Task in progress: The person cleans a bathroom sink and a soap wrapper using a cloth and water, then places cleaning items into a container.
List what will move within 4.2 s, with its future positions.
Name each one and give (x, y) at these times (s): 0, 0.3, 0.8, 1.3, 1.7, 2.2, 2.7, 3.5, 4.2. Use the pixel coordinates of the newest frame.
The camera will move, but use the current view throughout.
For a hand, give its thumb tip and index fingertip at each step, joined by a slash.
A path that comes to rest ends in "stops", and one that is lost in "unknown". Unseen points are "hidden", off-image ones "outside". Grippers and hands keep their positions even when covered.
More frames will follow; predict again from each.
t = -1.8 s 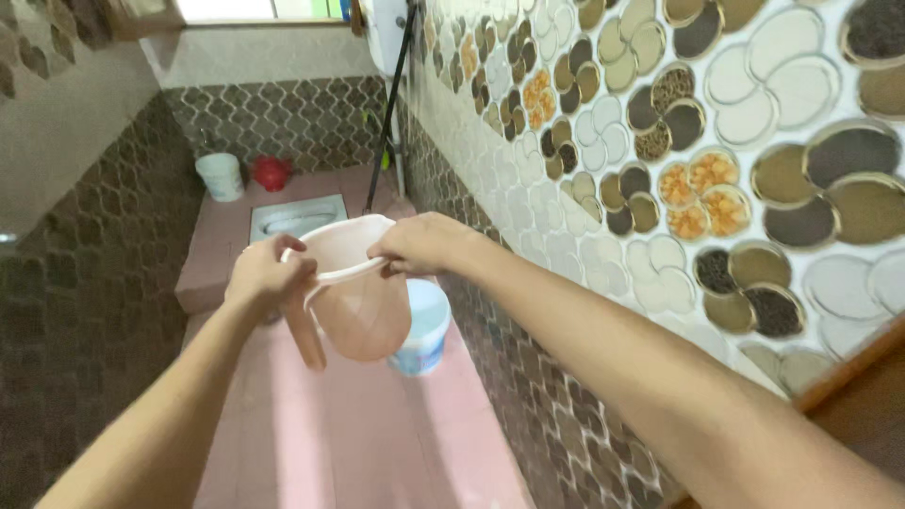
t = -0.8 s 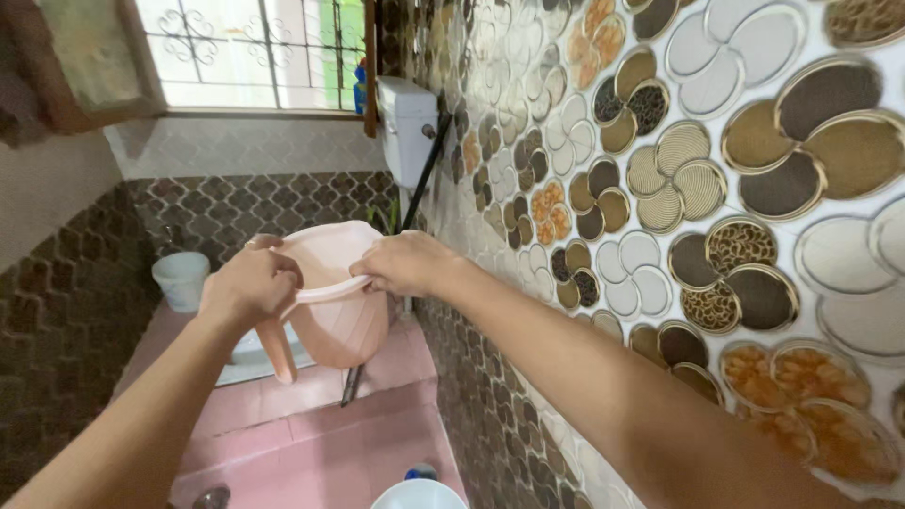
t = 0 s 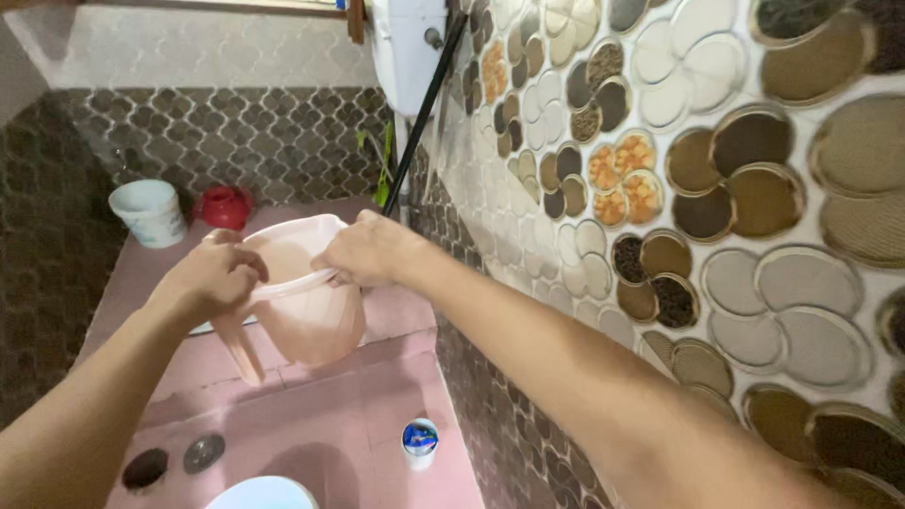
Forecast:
pale pink plastic mug: (304, 293) (204, 267) (99, 229) (69, 273) (90, 415) outside outside outside outside
left hand: (252, 273)/(265, 273) (142, 252)/(165, 254) (20, 232)/(45, 233) outside/(4, 287) (36, 491)/(34, 481) outside outside outside outside
right hand: (339, 281)/(332, 276) (247, 254)/(243, 246) (143, 202)/(142, 199) (114, 237)/(112, 234) (121, 359)/(110, 364) (18, 442)/outside (146, 489)/(139, 482) (239, 476)/(215, 486) (254, 479)/outside

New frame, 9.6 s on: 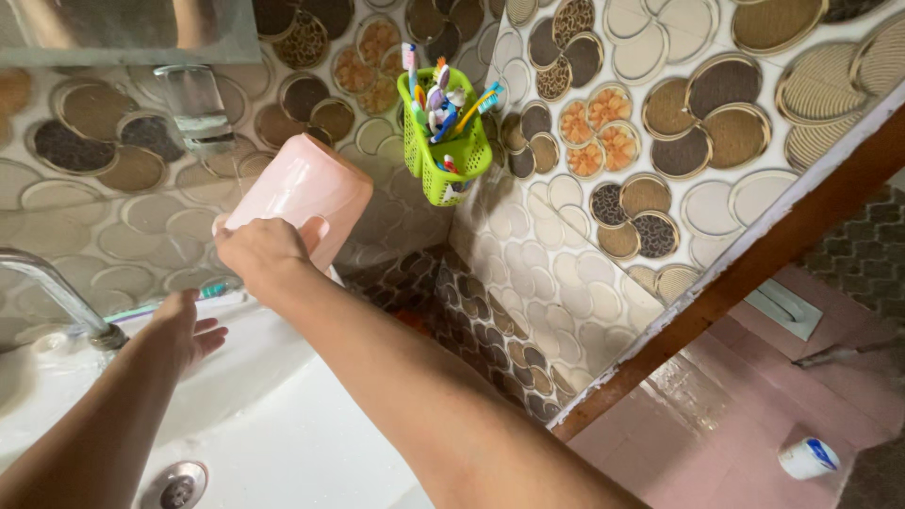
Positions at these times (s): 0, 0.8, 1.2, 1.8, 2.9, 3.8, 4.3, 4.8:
pale pink plastic mug: (304, 198) (398, 274) (570, 377) (704, 428) (695, 360) stops
left hand: (195, 296)/(192, 305) (345, 300)/(336, 297) (602, 375)/(580, 369) (783, 428)/(740, 420) (646, 256)/(612, 243) (690, 292)/(661, 279) (741, 294)/(727, 290) (712, 335)/(690, 326)
right hand: (259, 264)/(230, 225) (383, 298)/(423, 270) (676, 399)/(678, 403) (874, 448)/(865, 442) (685, 287)/(700, 259) (749, 310)/(745, 286) (779, 334)/(786, 325) (762, 347)/(762, 342)

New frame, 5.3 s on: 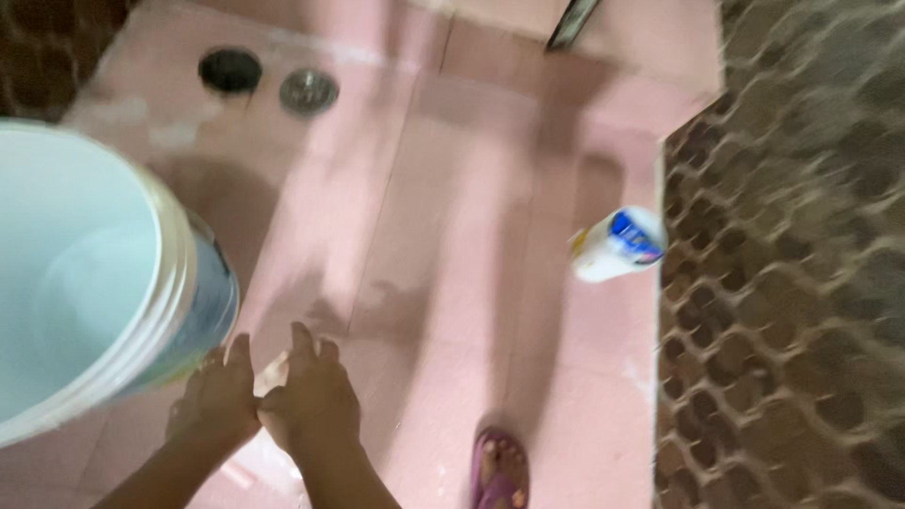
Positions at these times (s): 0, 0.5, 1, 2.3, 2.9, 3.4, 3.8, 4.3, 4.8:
pale pink plastic mug: (266, 424) (334, 389) hidden hidden hidden hidden hidden hidden hidden
left hand: (274, 397)/(241, 337) (278, 345)/(276, 355) outside unknown
right hand: (266, 404)/(307, 327) (261, 355)/(284, 308) outside unknown

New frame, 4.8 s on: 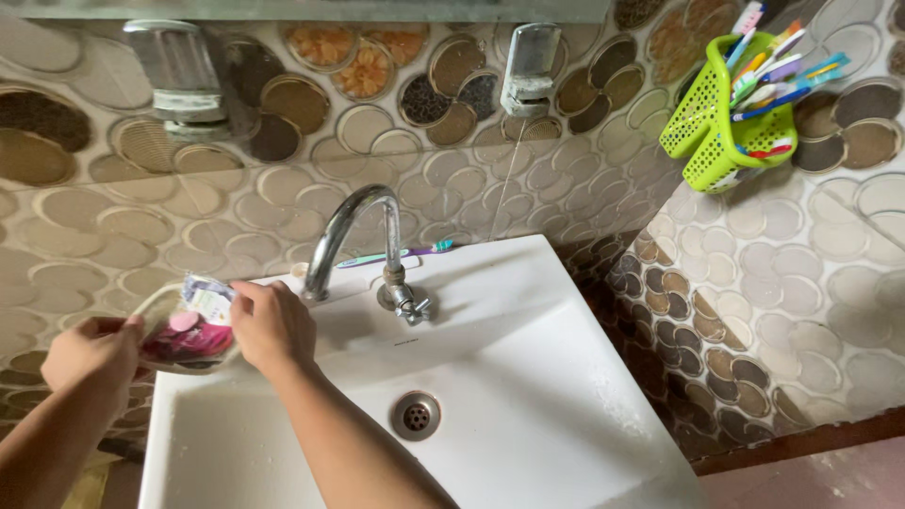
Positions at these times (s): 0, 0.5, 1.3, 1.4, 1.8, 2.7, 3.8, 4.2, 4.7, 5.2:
soap dish with sachets: (191, 328) outside outside outside outside outside outside outside stops
left hand: (141, 322)/(130, 331) outside outside outside outside outside outside outside outside outside
right hand: (244, 302)/(241, 302) outside outside outside outside outside outside outside outside outside

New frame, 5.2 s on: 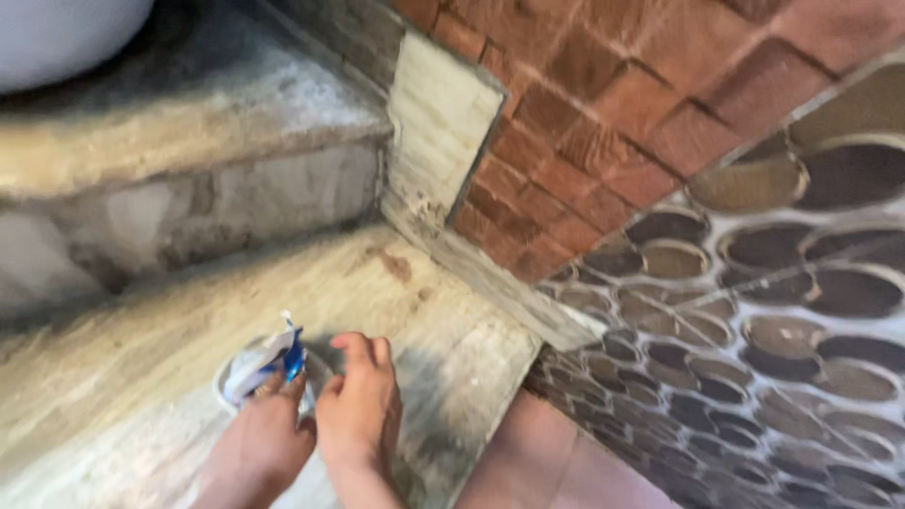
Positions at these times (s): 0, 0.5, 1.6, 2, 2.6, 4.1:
blue soap wrapper: (269, 363) outside hidden hidden hidden hidden
left hand: (314, 421)/(303, 363) outside/(160, 405) unknown
right hand: (346, 376)/(342, 339) outside/(254, 492) unknown

